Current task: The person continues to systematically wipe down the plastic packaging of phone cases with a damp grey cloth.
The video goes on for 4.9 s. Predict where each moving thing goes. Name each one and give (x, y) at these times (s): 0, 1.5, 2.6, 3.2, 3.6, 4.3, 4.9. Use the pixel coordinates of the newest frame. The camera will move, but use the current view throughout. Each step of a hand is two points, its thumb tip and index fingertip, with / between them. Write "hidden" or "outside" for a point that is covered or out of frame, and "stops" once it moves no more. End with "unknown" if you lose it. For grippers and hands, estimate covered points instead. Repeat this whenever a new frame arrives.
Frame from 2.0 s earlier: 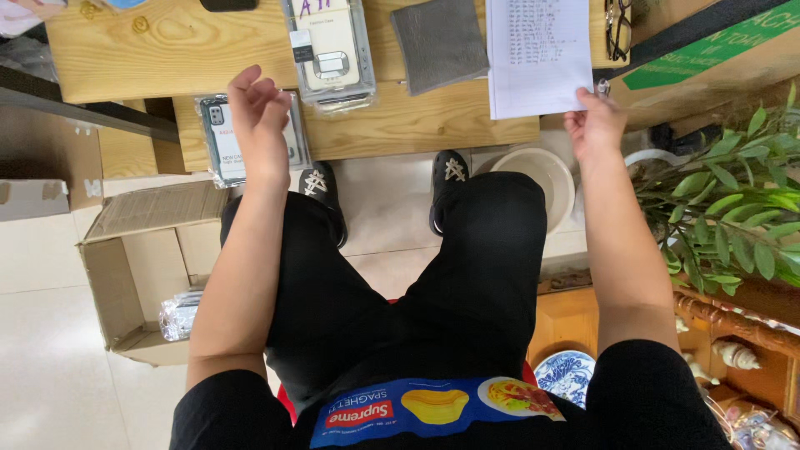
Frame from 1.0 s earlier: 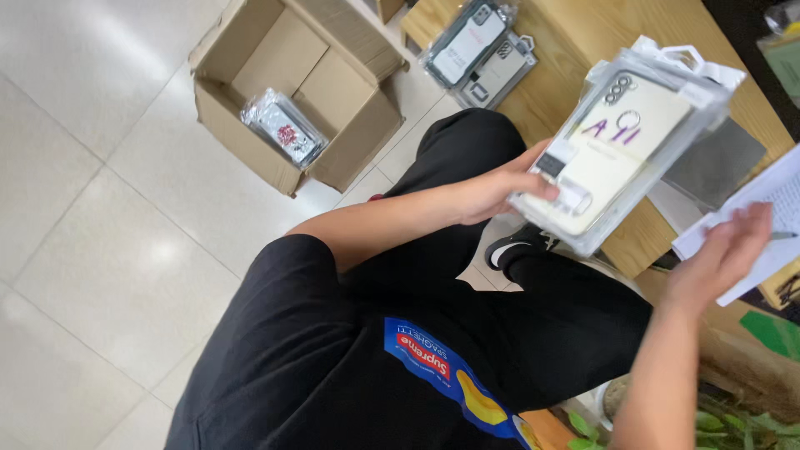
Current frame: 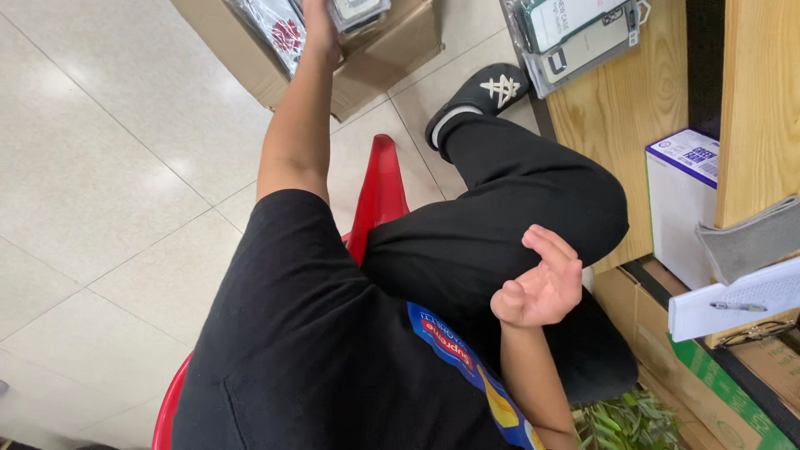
bundle of packaged phone cases marked in purple: (354, 8) outside outside (344, 2) stops
left hand: outside (395, 45)/(389, 43) (419, 50)/(386, 26) (393, 191)/(391, 172) (332, 272)/(340, 244) (496, 241)/(514, 241) (603, 314)/(607, 321)
right hand: (518, 290)/(583, 272) (526, 246)/(524, 222) (545, 277)/(555, 257) (526, 405)/(528, 404) unknown

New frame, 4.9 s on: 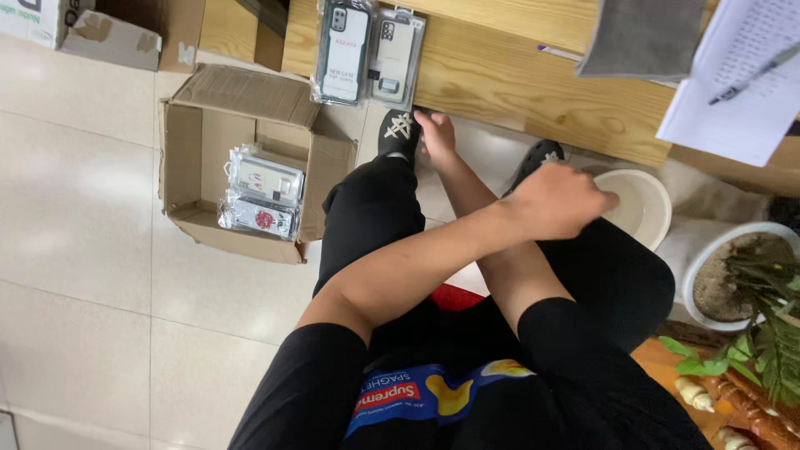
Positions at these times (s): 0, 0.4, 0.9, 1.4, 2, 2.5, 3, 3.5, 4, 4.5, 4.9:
cream phone case in clear plastic packaging: (395, 58) (395, 64) (444, 95) (529, 51) (522, 60) (561, 127) (560, 147) (523, 85) (551, 75) (549, 151) (545, 88)
grey cloth: (642, 35) (642, 35) (642, 35) (642, 35) (647, 45) (621, 88) (623, 103) (521, 142) (659, 110) (667, 125) (543, 157)
left hand: (577, 219)/(587, 222) (585, 241)/(607, 243) (544, 100)/(570, 57) (519, 43)/(608, 30) (510, 63)/(610, 43) (597, 109)/(631, 112) (589, 127)/(620, 125) (504, 38)/(606, 42) (564, 71)/(604, 59) (590, 124)/(627, 112) (536, 64)/(627, 73)
right hand: (408, 117)/(426, 124) (402, 93)/(401, 105) (504, 127)/(499, 133) (584, 121)/(559, 118) (659, 75)/(662, 83) (614, 135)/(673, 99) (620, 128)/(668, 68) (477, 202)/(492, 155) (676, 143)/(671, 94) (584, 186)/(628, 108) (461, 224)/(468, 174)

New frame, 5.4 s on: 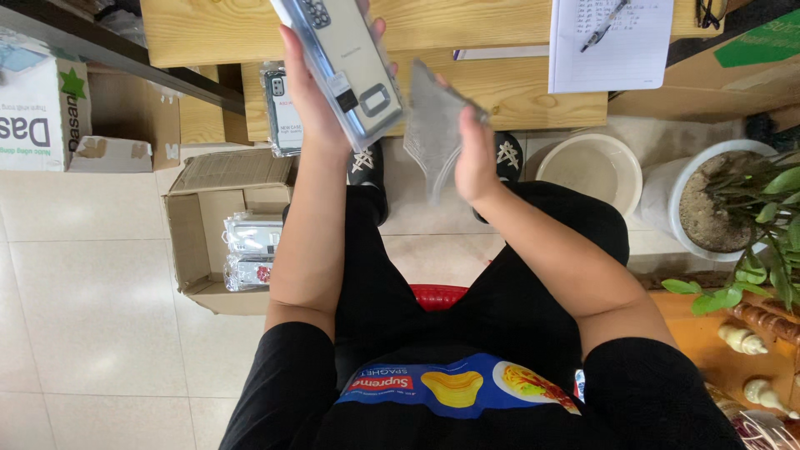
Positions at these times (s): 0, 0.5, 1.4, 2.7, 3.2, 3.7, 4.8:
cream phone case in clear plastic packaging: (342, 63) (445, 126) (347, 67) (363, 74) (437, 114) (396, 92) (389, 83)
grey cloth: (436, 127) (467, 62) (416, 155) (440, 172) (477, 71) (411, 123) (494, 96)
left hand: (286, 38)/(352, 3) (419, 81)/(465, 65) (294, 29)/(355, 11) (340, 29)/(336, 10) (442, 80)/(421, 46) (403, 66)/(378, 33) (364, 51)/(407, 44)
right hand: (467, 118)/(437, 89) (435, 129)/(440, 46) (430, 162)/(399, 142) (479, 165)/(426, 148) (477, 135)/(464, 66) (419, 183)/(390, 136) (542, 93)/(491, 51)

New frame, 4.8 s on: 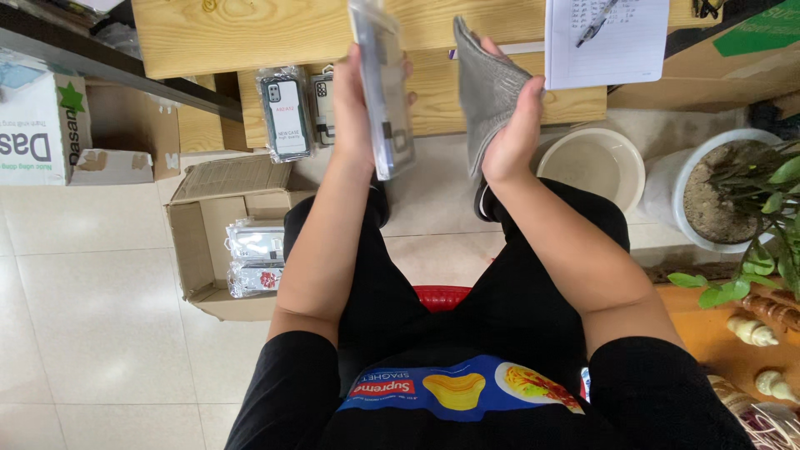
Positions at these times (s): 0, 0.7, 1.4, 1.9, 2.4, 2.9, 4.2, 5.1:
cream phone case in clear plastic packaging: (381, 87) (372, 78) (423, 102) (363, 83) (384, 68) (413, 77) (402, 57) (358, 50)
grey cloth: (488, 98) (399, 146) (522, 71) (431, 137) (504, 86) (469, 101) (479, 93) (465, 125)
left hand: (355, 56)/(398, 47) (307, 48)/(388, 13) (373, 48)/(408, 43) (309, 41)/(345, 39) (326, 36)/(354, 18) (376, 63)/(392, 35) (331, 16)/outside (285, 25)/outside
right hand: (536, 93)/(482, 51) (370, 207)/(347, 176) (550, 68)/(520, 21) (449, 159)/(415, 123) (580, 64)/(524, 34) (499, 76)/(469, 30) (485, 96)/(466, 62) (517, 95)/(501, 97)

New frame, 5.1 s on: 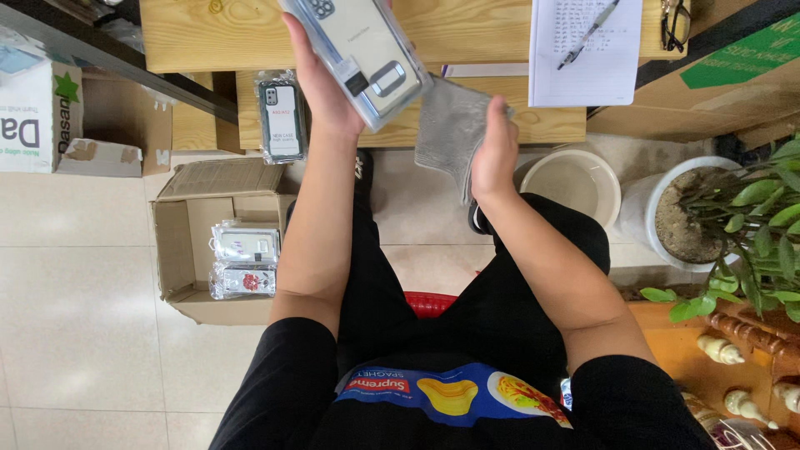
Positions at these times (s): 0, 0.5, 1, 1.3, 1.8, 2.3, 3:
cream phone case in clear plastic packaging: (358, 53) (423, 124) (353, 63) (337, 63) (422, 102) (358, 80) (424, 125)
grey cloth: (454, 132) (444, 64) (379, 133) (417, 153) (449, 85) (386, 148) (444, 63)
left hand: (291, 24)/outside (409, 75)/(449, 55) (303, 37)/(367, 17) (306, 39)/(347, 27) (438, 104)/(418, 45) (333, 42)/(356, 46) (416, 75)/(458, 90)
right hand: (502, 106)/(489, 110) (421, 128)/(416, 55) (373, 189)/(347, 154) (445, 144)/(417, 139) (452, 116)/(437, 72) (397, 183)/(373, 161) (439, 127)/(431, 56)

